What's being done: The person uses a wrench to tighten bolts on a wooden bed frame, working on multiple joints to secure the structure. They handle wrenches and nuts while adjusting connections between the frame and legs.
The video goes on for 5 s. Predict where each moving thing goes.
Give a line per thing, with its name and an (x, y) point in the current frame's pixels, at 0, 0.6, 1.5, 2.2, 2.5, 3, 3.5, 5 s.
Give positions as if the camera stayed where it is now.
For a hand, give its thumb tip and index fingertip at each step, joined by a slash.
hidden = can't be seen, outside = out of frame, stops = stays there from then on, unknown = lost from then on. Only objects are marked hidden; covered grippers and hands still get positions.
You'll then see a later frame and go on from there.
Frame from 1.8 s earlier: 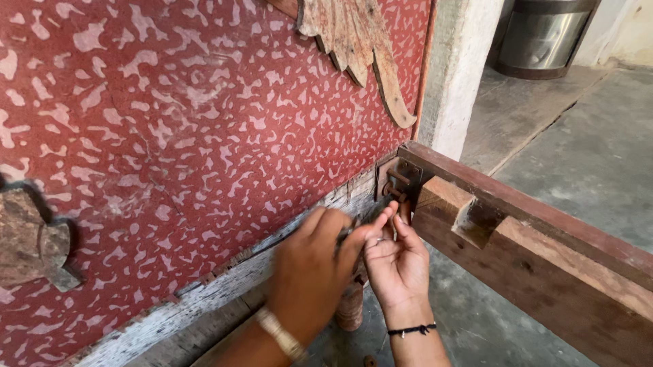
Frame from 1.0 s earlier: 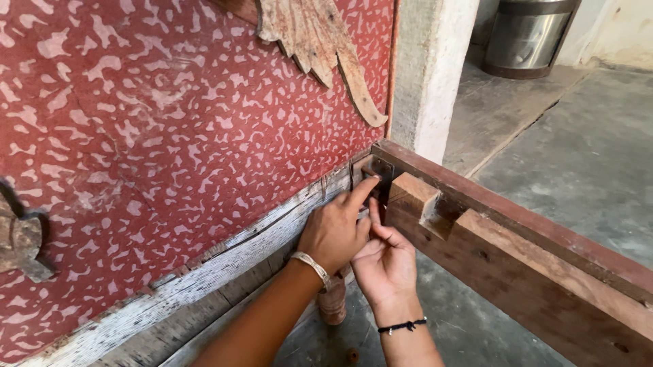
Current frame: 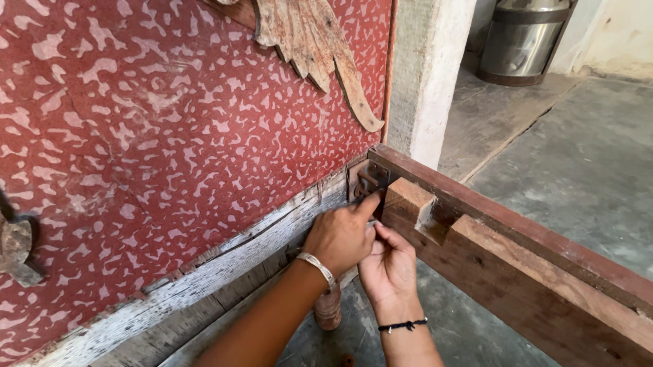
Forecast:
large silver open-end wrench: hidden (305, 235) (303, 233) (299, 245) (304, 236) (306, 238) (332, 254) outside
small rusty nut: hidden hidden hidden hidden hidden hidden (357, 244) (359, 354)
left hand: (369, 228)/(375, 194) (370, 209)/(370, 199) (362, 202)/(363, 193) (366, 214)/(369, 185) (364, 199)/(363, 190) (376, 205)/(369, 202) (361, 244)/(342, 244) (336, 348)/(334, 338)
right hand: (380, 226)/(379, 209) (380, 220)/(381, 204) (379, 220)/(378, 207) (382, 215)/(381, 209) (382, 218)/(379, 210) (383, 218)/(379, 209) (372, 240)/(359, 231) (367, 360)/(362, 353)

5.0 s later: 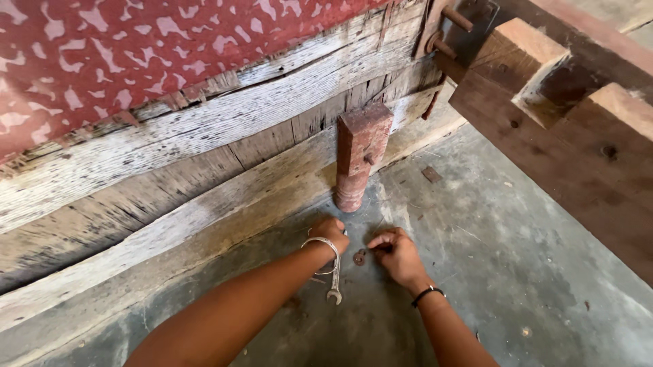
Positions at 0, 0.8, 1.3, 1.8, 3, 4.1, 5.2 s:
small rusty nut: (371, 250) (390, 259) stops
rusty washer: (433, 43) (433, 43) hidden hidden hidden hidden (392, 169)
left hand: (342, 236)/(341, 226) (370, 212)/(379, 189) (436, 105)/(450, 48) (447, 64)/(461, 26) (452, 62)/(459, 25) (465, 57)/(464, 18) (383, 170)/(388, 168)
right hand: (374, 253)/(371, 246) (389, 196)/(389, 176) (431, 106)/(443, 79) (443, 71)/(440, 37) (446, 65)/(442, 35) (455, 54)/(428, 45) (407, 172)/(401, 171)

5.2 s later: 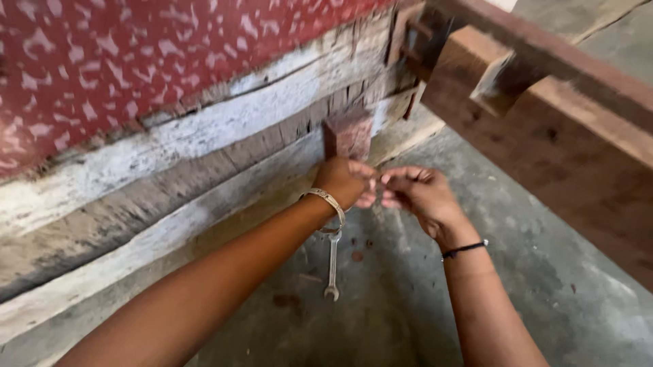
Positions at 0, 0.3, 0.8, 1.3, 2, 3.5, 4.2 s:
large silver open-end wrench: (333, 266) (333, 266) (338, 244) (343, 238) (397, 236) (618, 363) outside
rusty washer: (377, 178) (369, 244) hidden hidden hidden hidden hidden
left hand: (371, 180)/(375, 178) (344, 247)/(342, 232) (345, 254)/(335, 249) (348, 254)/(342, 239) (364, 256)/(391, 227) (539, 359)/outside outside
right hand: (391, 181)/(386, 180) (373, 239)/(371, 239) (375, 234)/(380, 218) (368, 249)/(371, 205) (400, 290)/(402, 231) outside outside

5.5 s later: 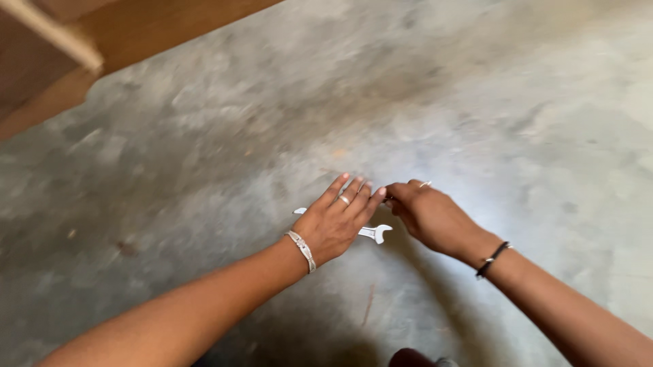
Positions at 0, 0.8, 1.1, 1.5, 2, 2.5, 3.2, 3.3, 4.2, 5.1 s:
large silver open-end wrench: (352, 227) (582, 142) outside outside outside outside outside outside outside outside
dark steel open-end wrench: (389, 199) (596, 168) outside outside outside outside outside outside outside outside
left hand: (354, 221)/(381, 189) (562, 148)/(573, 128) (630, 140)/(649, 118) (635, 97)/(647, 78) outside outside outside outside outside outside
right hand: (394, 206)/(391, 197) (573, 202)/outside (601, 196)/outside outside outside outside outside outside outside outside

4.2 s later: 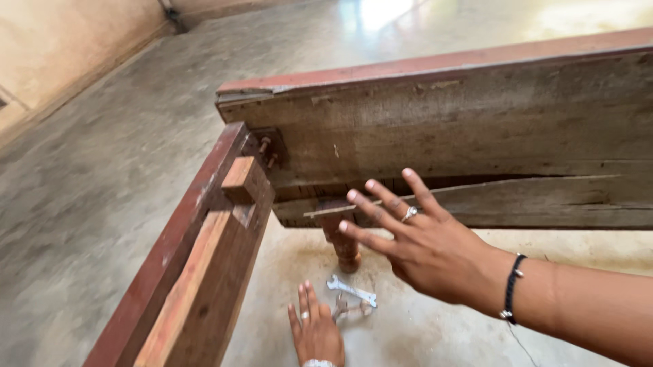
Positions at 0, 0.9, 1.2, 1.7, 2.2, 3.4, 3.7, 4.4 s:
large silver open-end wrench: (338, 311) (322, 311) stops
dark steel open-end wrench: (352, 307) (330, 218) (330, 195) (320, 188) (325, 177) (306, 146) stops
left hand: (327, 320)/(324, 311) (330, 227)/(327, 219) (327, 217)/(316, 212) (286, 211)/(283, 178) (267, 203)/(263, 167) (257, 184)/(253, 154) (267, 186)/(252, 154) (270, 186)/(252, 154)
right hand: (392, 258)/(340, 224) (352, 211)/(332, 205) (351, 187)/(340, 186) (353, 177)/(350, 180) (347, 173)/(350, 182) (323, 145)/(325, 140) (321, 149)/(332, 147) (317, 151)/(339, 154)

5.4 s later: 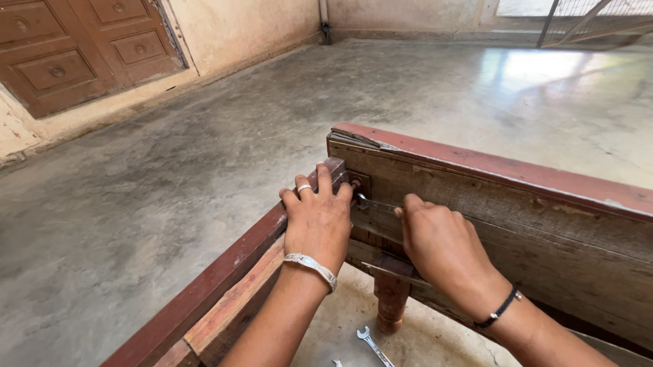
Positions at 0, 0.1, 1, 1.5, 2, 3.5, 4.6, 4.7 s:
dark steel open-end wrench: (388, 206) (387, 199) (369, 177) (394, 211) (391, 211) (400, 209) (371, 186) (364, 187)
right hand: (399, 208)/(416, 218) (398, 200)/(413, 211) (385, 172)/(384, 161) (413, 228)/(408, 210) (408, 228)/(408, 214) (425, 224)/(412, 205) (383, 181)/(392, 175) (374, 166)/(373, 160)

